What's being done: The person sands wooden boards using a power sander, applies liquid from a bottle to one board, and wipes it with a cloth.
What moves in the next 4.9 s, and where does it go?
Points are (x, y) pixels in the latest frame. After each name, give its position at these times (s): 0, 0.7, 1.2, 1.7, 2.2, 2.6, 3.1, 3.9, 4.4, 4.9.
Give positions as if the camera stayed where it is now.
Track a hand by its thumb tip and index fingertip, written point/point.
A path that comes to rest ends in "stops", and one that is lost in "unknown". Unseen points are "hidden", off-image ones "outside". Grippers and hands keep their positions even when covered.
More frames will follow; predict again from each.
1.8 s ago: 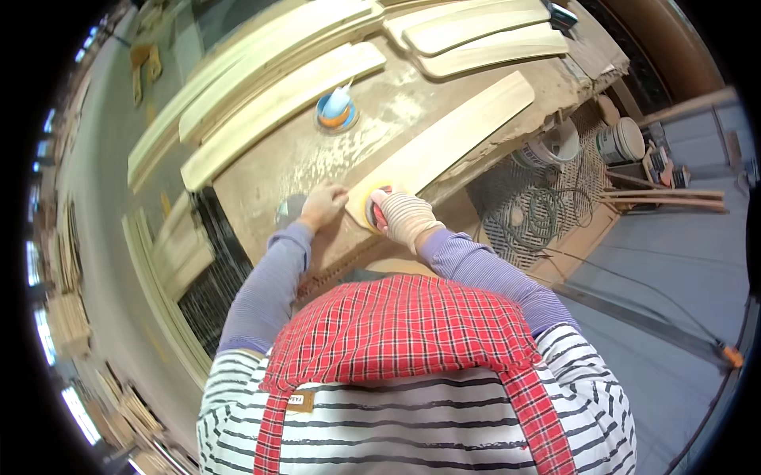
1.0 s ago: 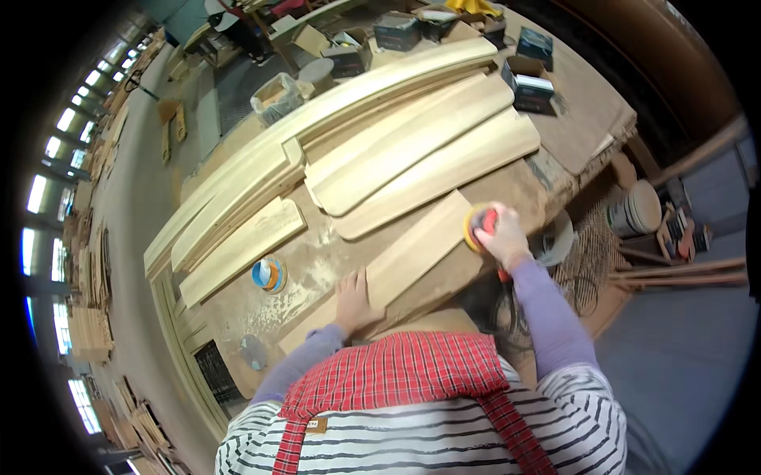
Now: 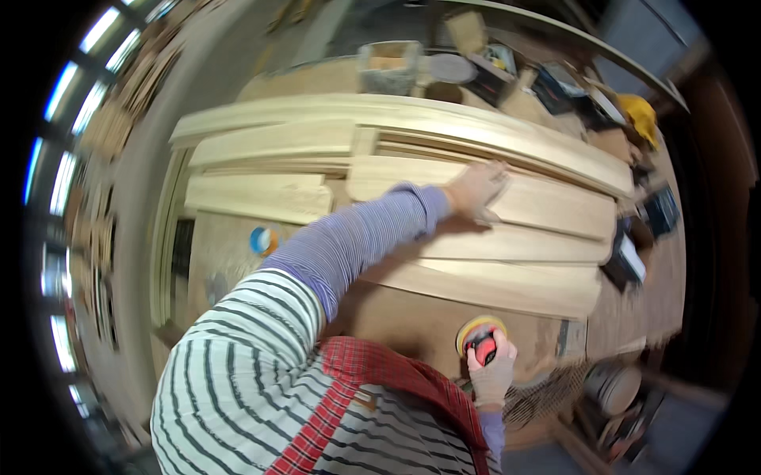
red and yellow power sander: (482, 341) (472, 341) (389, 373) (417, 399) (454, 418) (437, 411) (436, 375) (445, 351) (384, 355) (439, 363)
plain pale wooden board: (487, 197) (366, 260) stops
wooden board with dark streaks: (257, 195) (267, 198) (238, 186) (296, 319) (221, 271) (269, 301) (328, 330) (339, 346) (355, 342) (357, 341)
left hand: (493, 223)/(506, 175) (245, 220)/(258, 179) (222, 205)/(223, 163) (279, 345)/(288, 299) (220, 292)/(233, 244) (243, 303)/(253, 288) (295, 314)/(293, 302) (318, 332)/(317, 330) (319, 327)/(318, 324) (320, 326)/(319, 323)
right hand: (473, 353)/(496, 332) (472, 346)/(497, 325) (387, 380)/(413, 367) (414, 404)/(446, 399) (450, 424)/(488, 421) (435, 417)/(466, 410) (434, 378)/(463, 363) (441, 352)/(468, 348) (377, 360)/(396, 353) (431, 366)/(461, 365)

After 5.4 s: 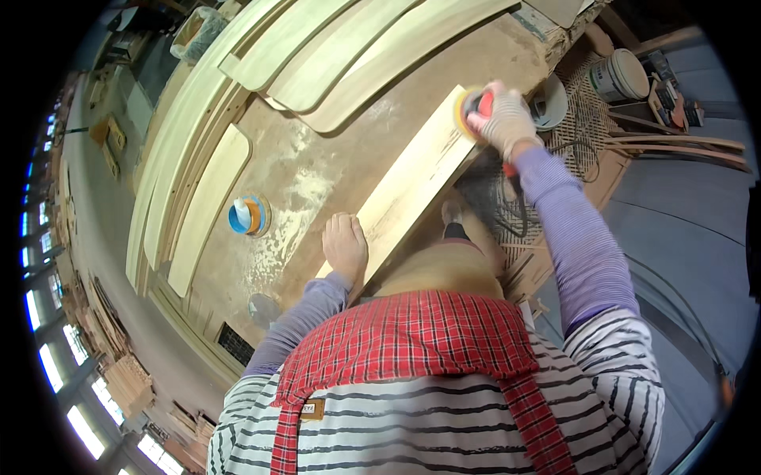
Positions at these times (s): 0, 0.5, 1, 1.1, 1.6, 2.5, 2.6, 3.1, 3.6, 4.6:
red and yellow power sander: (476, 112) (405, 193) (417, 145) (385, 178) (363, 235) (380, 219) (390, 209) (309, 293) (320, 303) (396, 211)
wooden board with dark streaks: (400, 190) (397, 182) (380, 205) (384, 205) (379, 208) (375, 208) (378, 205) (369, 209) (376, 205) (376, 200)
left hand: (357, 218)/(354, 220) (354, 210)/(352, 213) (336, 289)/(296, 266) (340, 318)/(295, 290) (339, 309)/(300, 283) (301, 287)/(302, 277) (301, 280)/(303, 272) (272, 266)/(300, 272) (290, 270)/(305, 272) (302, 278)/(306, 273)
right hand: (475, 118)/(491, 91) (410, 210)/(406, 182) (415, 147)/(424, 114) (389, 184)/(396, 151) (370, 237)/(374, 209) (382, 219)/(394, 183) (388, 202)/(402, 165) (320, 289)/(312, 272) (334, 304)/(318, 290) (392, 206)/(406, 173)

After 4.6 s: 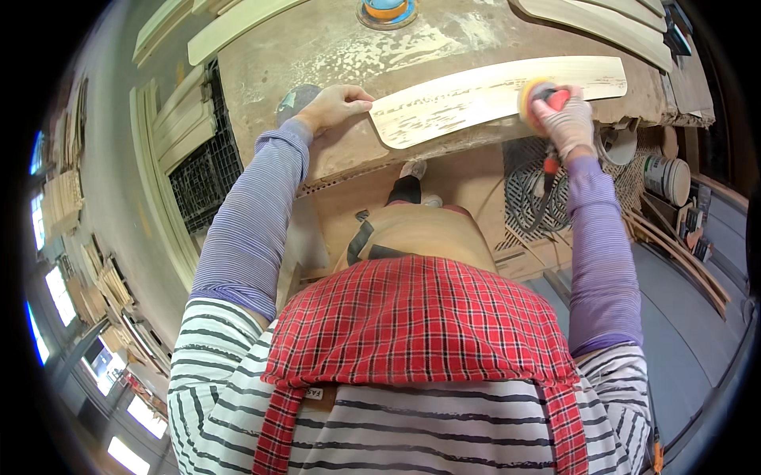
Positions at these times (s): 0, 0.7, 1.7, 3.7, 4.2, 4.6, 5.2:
red and yellow power sander: (545, 103) (559, 89) (600, 73) (648, 75) stops
wooden board with dark streaks: (499, 91) (502, 87) (522, 74) (522, 83) stops
small white squeeze bottle: (385, 2) (385, 2) outside (604, 103) (597, 107) (595, 112) (605, 101)
left hand: (370, 106)/(374, 106) (364, 111)/(367, 109) (403, 13)/outside (487, 124)/(486, 65) stops
right hand: (538, 99)/(561, 88) (553, 87)/(576, 80) (594, 75)/(607, 63) (600, 107)/(597, 105) (592, 114)/(589, 109) (588, 116)/(585, 112) (599, 102)/(597, 101)

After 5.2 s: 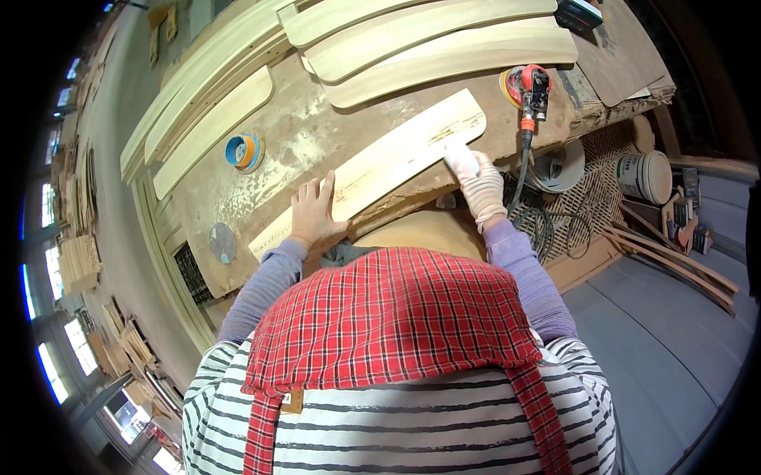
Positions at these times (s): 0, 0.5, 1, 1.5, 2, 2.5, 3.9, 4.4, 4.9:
small white squeeze bottle: (460, 158) (469, 152) (492, 149) (493, 148) (495, 145) (432, 173) (364, 213) (376, 213) (373, 221)
left hand: (345, 221)/(333, 172) (345, 223)/(332, 172) (345, 223)/(331, 171) (345, 223)/(331, 173) (344, 224)/(332, 173) (293, 264)/(267, 220) (298, 259)/(273, 220) stops
right hand: (460, 160)/(467, 154) (473, 154)/(480, 150) (492, 153)/(497, 149) (495, 152)/(498, 151) (494, 148)/(496, 150) (433, 175)/(438, 170) (360, 221)/(369, 209) (373, 215)/(380, 208) (372, 225)/(378, 217)

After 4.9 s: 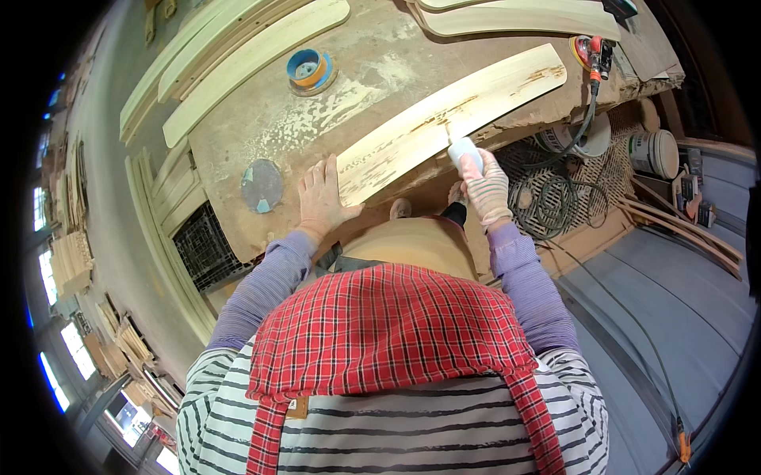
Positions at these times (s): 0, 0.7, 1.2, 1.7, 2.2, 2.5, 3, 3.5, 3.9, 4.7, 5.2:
wooden board with dark streaks: (449, 115) (465, 109) (459, 112) stops
small white squeeze bottle: (464, 154) (450, 151) (454, 153) (428, 167) (401, 177) (394, 181) (379, 185) (403, 177) (411, 171) (407, 197) (392, 202)
left hand: (358, 206)/(332, 155) (377, 196)/(356, 145) (355, 180)/(346, 157) (345, 160)/(350, 158) stops
right hand: (467, 157)/(467, 151) (454, 155)/(455, 151) (454, 152)/(455, 147) (427, 169)/(432, 158) (409, 180)/(412, 168) (397, 186)/(401, 171) (386, 190)/(388, 175) (408, 182)/(412, 168) (416, 176)/(419, 165) (408, 200)/(411, 186) (397, 206)/(400, 191)

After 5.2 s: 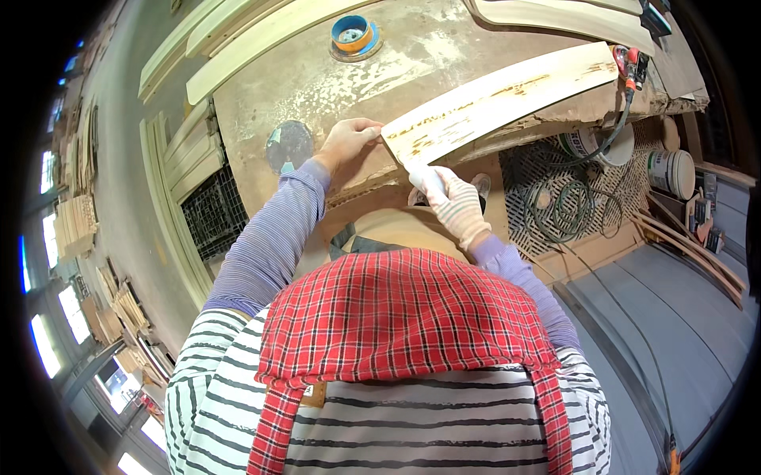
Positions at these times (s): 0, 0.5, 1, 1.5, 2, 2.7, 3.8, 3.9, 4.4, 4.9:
small white squeeze bottle: (424, 179) (445, 185) (470, 160) (476, 151) (476, 152) (471, 173) (445, 172) (453, 163) (477, 152) (479, 135)
right hand: (431, 183)/(433, 169) (449, 186)/(448, 173) (473, 168)/(474, 156) (480, 159)/(481, 150) (481, 161)/(482, 150) (477, 176)/(479, 164) (452, 180)/(454, 164) (460, 172)/(463, 157) (478, 158)/(479, 147) (486, 144)/(492, 131)

